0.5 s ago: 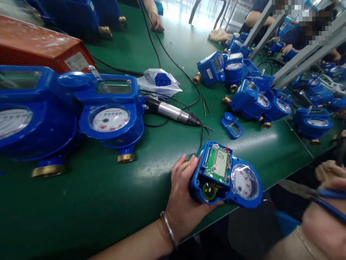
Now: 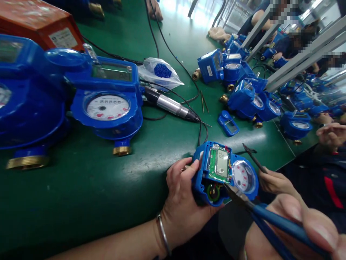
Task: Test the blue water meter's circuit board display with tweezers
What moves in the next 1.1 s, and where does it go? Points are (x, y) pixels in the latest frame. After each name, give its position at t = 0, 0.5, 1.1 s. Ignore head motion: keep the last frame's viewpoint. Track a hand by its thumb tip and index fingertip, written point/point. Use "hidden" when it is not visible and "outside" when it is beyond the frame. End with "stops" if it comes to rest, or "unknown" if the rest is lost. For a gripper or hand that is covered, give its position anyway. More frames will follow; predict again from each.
open blue water meter with exposed circuit board: (225, 174) (218, 171) (211, 170)
left hand: (219, 203)/(198, 163) (197, 196)/(204, 140) (199, 195)/(189, 148)

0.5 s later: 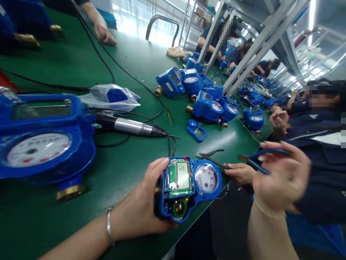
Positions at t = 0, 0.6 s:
open blue water meter with exposed circuit board: (188, 185) (181, 187)
left hand: (171, 220)/(166, 160) (174, 218)/(150, 173)
right hand: (262, 158)/(257, 144) (208, 157)/(211, 142)

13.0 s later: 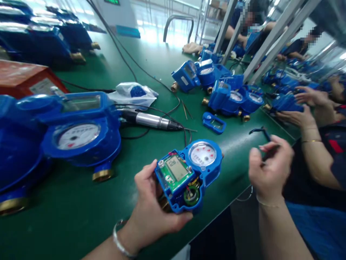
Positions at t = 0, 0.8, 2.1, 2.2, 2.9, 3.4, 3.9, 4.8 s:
open blue water meter with exposed circuit board: (188, 176) (179, 177) (192, 200) (194, 201) (196, 203) (197, 207) (197, 201) (197, 203)
brass-colored tweezers: (186, 110) (186, 110) (222, 246) (224, 249) (225, 253) outside outside outside
left hand: (191, 208)/(161, 162) (172, 219)/(148, 165) (196, 244)/(160, 187) (197, 243)/(162, 189) (197, 239)/(163, 190) (199, 240)/(168, 197) (200, 239)/(165, 196) (198, 238)/(164, 196)
right hand: (246, 155)/(254, 138) (174, 109)/(175, 101) outside outside outside outside outside outside

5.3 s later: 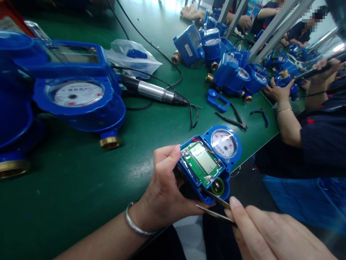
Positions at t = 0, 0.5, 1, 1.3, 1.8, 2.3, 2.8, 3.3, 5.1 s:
open blue water meter with exposed circuit board: (209, 160) (209, 161) (211, 163) (212, 164) (222, 167) (217, 166) (209, 164) (209, 162) hidden
brass-colored tweezers: (227, 210) (225, 206) (224, 201) (227, 205) (243, 213) (226, 212) (207, 209) (203, 206) hidden
left hand: (206, 197)/(179, 150) (209, 197)/(180, 152) (206, 194)/(184, 154) (210, 193)/(187, 158) (216, 190)/(215, 179) (215, 193)/(199, 166) (213, 189)/(187, 154) (212, 187)/(185, 153) unknown

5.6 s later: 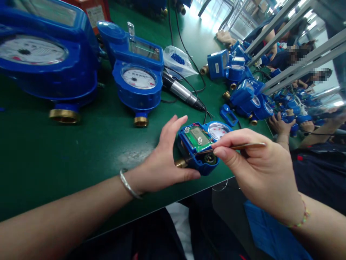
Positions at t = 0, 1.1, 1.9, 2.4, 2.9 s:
open blue water meter with exposed circuit board: (203, 145) (217, 159) (217, 158) (220, 159) (230, 165)
brass-colored tweezers: (238, 147) (256, 181) (243, 191) (243, 201) hidden
left hand: (203, 177)/(190, 121) (212, 187)/(207, 136) (211, 187)/(207, 138) (212, 183)/(211, 142) (217, 186)/(223, 147)
right hand: (213, 150)/(217, 154) (233, 189)/(226, 183) (236, 189)/(232, 198) (233, 200)/(227, 194) unknown

